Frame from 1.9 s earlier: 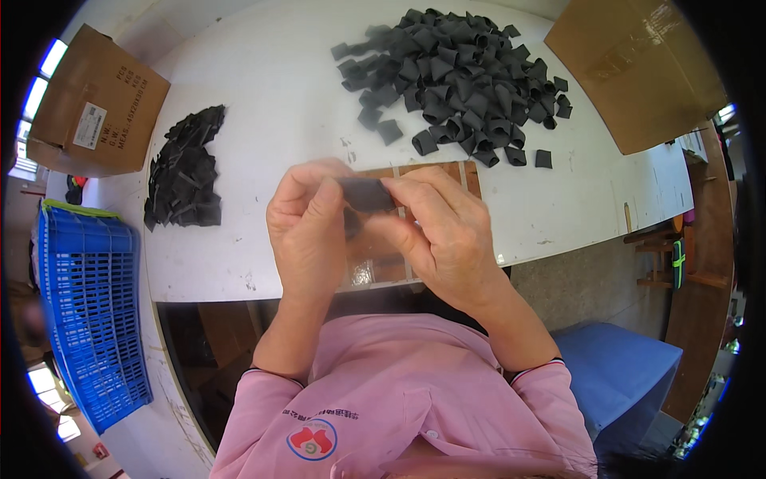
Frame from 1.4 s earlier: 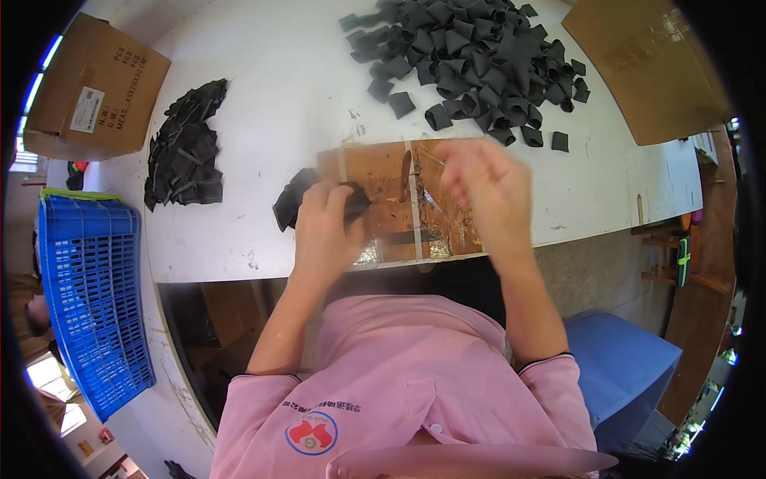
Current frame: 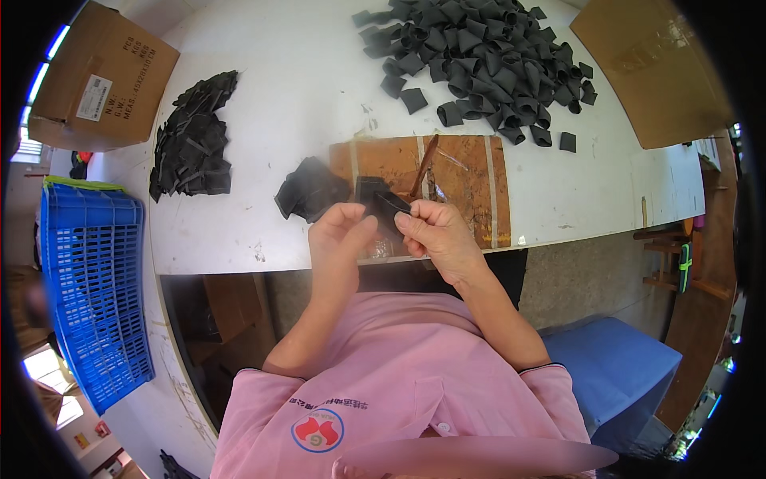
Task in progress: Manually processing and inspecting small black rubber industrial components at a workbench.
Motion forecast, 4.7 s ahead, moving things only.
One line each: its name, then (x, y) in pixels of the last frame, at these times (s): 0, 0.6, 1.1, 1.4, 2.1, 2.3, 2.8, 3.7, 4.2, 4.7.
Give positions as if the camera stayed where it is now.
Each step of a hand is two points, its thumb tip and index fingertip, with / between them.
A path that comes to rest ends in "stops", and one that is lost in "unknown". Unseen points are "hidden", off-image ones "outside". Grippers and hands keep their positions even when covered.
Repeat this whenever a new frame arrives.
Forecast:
black rubber sleeve: (388, 211) (387, 211) (385, 212) (390, 203) (408, 212) (414, 209) (418, 160) (417, 154) (406, 144) (400, 153)
left hand: (368, 216)/(370, 216) (368, 218)/(372, 215) (364, 219)/(369, 216) (375, 223)/(376, 223) (384, 212)/(384, 199) (378, 203)/(394, 175) (404, 154)/(400, 115) (397, 157)/(407, 144) (371, 134)/(383, 121) (364, 154)/(374, 137)
right hand: (397, 215)/(409, 232) (399, 214)/(413, 228) (396, 215)/(406, 232) (394, 227)/(407, 219) (422, 204)/(422, 215) (434, 176)/(437, 204) (433, 138)/(431, 147) (418, 166)/(433, 159) (418, 165)/(431, 149) (427, 168)/(439, 153)

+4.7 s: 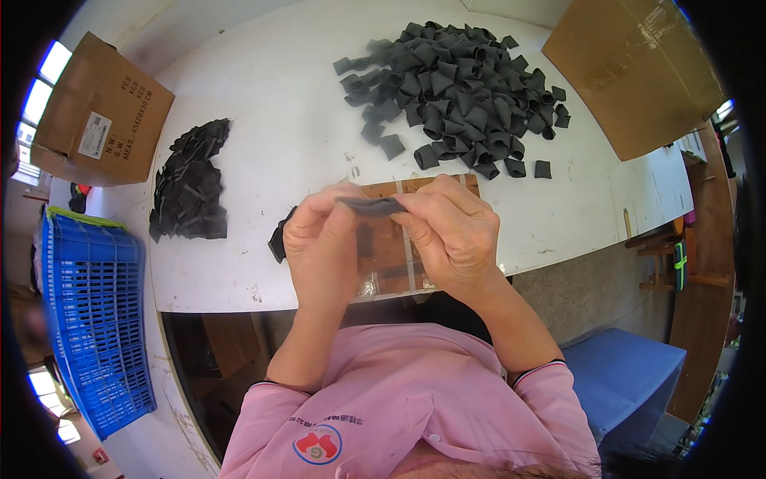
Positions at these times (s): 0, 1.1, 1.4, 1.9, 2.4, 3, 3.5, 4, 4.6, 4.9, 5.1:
black rubber sleeve: (372, 206) (381, 208) (390, 207) (384, 204) (416, 213) hidden hidden hidden hidden hidden hidden
black rubber sleeve: hidden hidden hidden hidden hidden (340, 263) (379, 264) (393, 267) (404, 258) (399, 225) (395, 211)
left hand: (341, 210)/(349, 193) (371, 214)/(375, 198) (379, 213)/(382, 196) (373, 211)/(374, 195) (378, 214)/(395, 191) (334, 271)/(324, 259) (359, 270)/(352, 258) (389, 274)/(388, 272) (390, 258)/(385, 245) (359, 219)/(372, 199) (362, 201)/(370, 184)
right hand: (397, 216)/(405, 204) (394, 216)/(398, 204) (403, 220)/(408, 205) (403, 210)/(410, 205) (404, 220)/(405, 206) (428, 223)/(427, 229) (393, 277)/(397, 266) (395, 284)/(402, 263) (417, 252)/(412, 260) (406, 179)/(410, 213) (400, 185)/(401, 212)

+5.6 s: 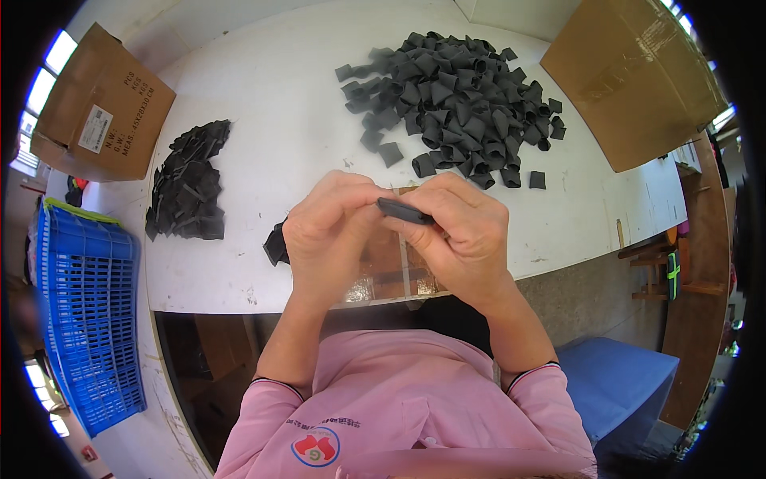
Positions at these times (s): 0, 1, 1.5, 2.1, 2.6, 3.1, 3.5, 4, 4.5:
black rubber sleeve: (405, 212) (387, 220) (470, 198) (561, 176) stops
black rubber sleeve: (352, 241) (352, 241) (352, 241) (357, 243) (406, 262) (407, 258) (394, 247) (397, 250) (394, 223)
left hand: (379, 210)/(388, 196) (354, 215)/(360, 202) (360, 238)/(350, 216) (341, 258)/(345, 249) (378, 266)/(384, 263) (388, 261)/(389, 264) (388, 255)/(385, 251) (380, 246)/(379, 234) (373, 216)/(374, 201)
right hand: (394, 219)/(406, 202) (405, 225)/(410, 218) (441, 183)/(426, 188) (404, 272)/(402, 259) (412, 254)/(400, 259) (410, 253)/(410, 251) (404, 257)/(408, 250) (412, 242)/(408, 254) (401, 194)/(406, 223)

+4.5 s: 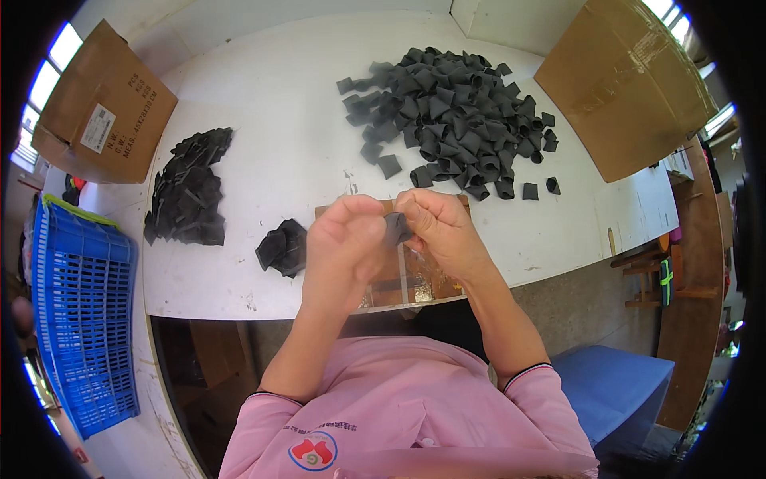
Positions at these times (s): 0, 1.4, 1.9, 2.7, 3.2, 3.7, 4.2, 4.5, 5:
black rubber sleeve: (396, 229) (363, 214) (390, 222) (407, 213) (389, 222) (468, 105) hidden hidden hidden
black rubber sleeve: hidden hidden hidden hidden hidden (309, 248) (354, 253) (386, 274) (387, 271)
left hand: (376, 222)/(376, 208) (354, 214)/(359, 205) (372, 231)/(373, 207) (392, 225)/(395, 205) (377, 225)/(381, 210) (314, 259)/(302, 240) (337, 264)/(337, 257) (353, 282)/(348, 268) (379, 279)/(377, 280)
right hand: (402, 202)/(405, 230) (389, 233)/(401, 214) (400, 233)/(405, 215) (402, 227)/(401, 215) (400, 232)/(409, 224) (452, 160)/(445, 168) (379, 278)/(378, 288) (398, 263)/(386, 268) (401, 286)/(400, 271)

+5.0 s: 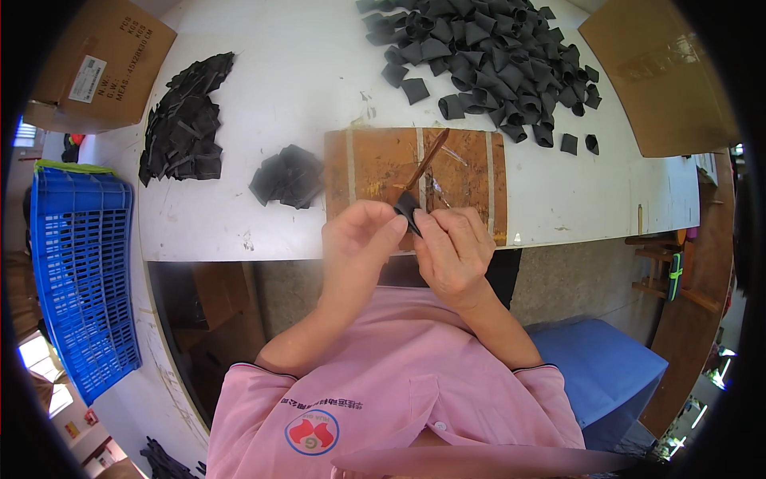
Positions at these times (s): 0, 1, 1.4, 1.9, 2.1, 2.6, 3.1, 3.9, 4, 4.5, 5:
black rubber sleeve: (408, 212) (412, 209) (422, 163) (435, 148) (413, 138) (407, 149) (418, 151) (424, 151) (434, 146) hidden hidden
black rubber sleeve: hidden hidden hidden hidden hidden hidden hidden hidden hidden (300, 178) (392, 183)
left hand: (399, 221)/(396, 222) (387, 196)/(391, 172) (385, 142)/(398, 122) (402, 148)/(414, 119) (387, 144)/(379, 108) (359, 138)/(367, 126) (386, 160)/(383, 147) (412, 153)/(419, 134) (409, 153)/(410, 135) (313, 195)/(310, 182) (381, 205)/(382, 202)
right hand: (423, 230)/(425, 213) (436, 184)/(429, 215) (435, 126)/(429, 161) (433, 188)/(468, 133) (423, 187)/(460, 141) (431, 161)/(435, 124) (423, 175)/(437, 147) (430, 163)/(447, 156) (437, 156)/(456, 153) (457, 181)/(446, 182) (411, 201)/(413, 192)

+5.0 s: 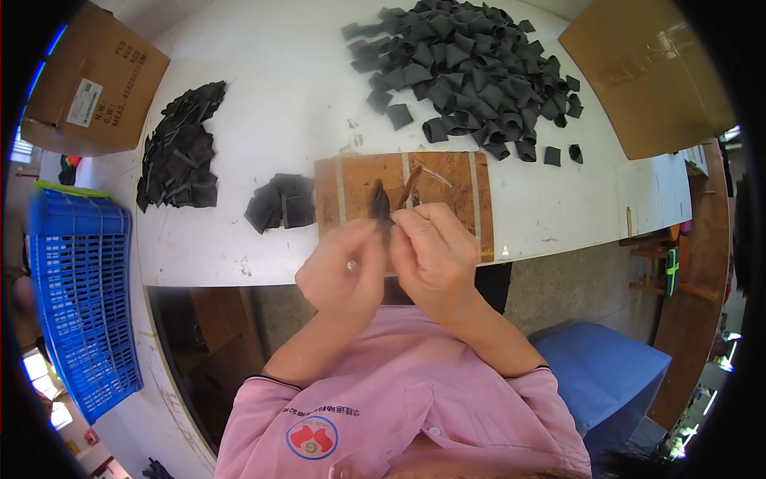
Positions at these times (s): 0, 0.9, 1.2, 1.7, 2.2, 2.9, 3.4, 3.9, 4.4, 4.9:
black rubber sleeve: (381, 208) (408, 195) (410, 191) (414, 185) (389, 183) (542, 30) hidden hidden hidden hidden
black rubber sleeve: hidden hidden hidden hidden hidden hidden hidden (367, 191) (401, 214) (407, 224)
left hand: (371, 230)/(372, 227) (378, 182)/(382, 166) (393, 172)/(393, 148) (400, 167)/(405, 161) (343, 174)/(362, 174) (314, 185)/(303, 181) (307, 188)/(305, 186) (347, 200)/(351, 200) (379, 215)/(377, 201) (369, 213)/(388, 179)
right hand: (399, 225)/(400, 216) (417, 163)/(418, 193) (421, 192)/(444, 148) (404, 200)/(423, 164) (418, 195)/(427, 184) (482, 134)/(459, 146) (404, 234)/(399, 242) (374, 238)/(380, 231) (412, 219)/(416, 210) (436, 179)/(431, 215)

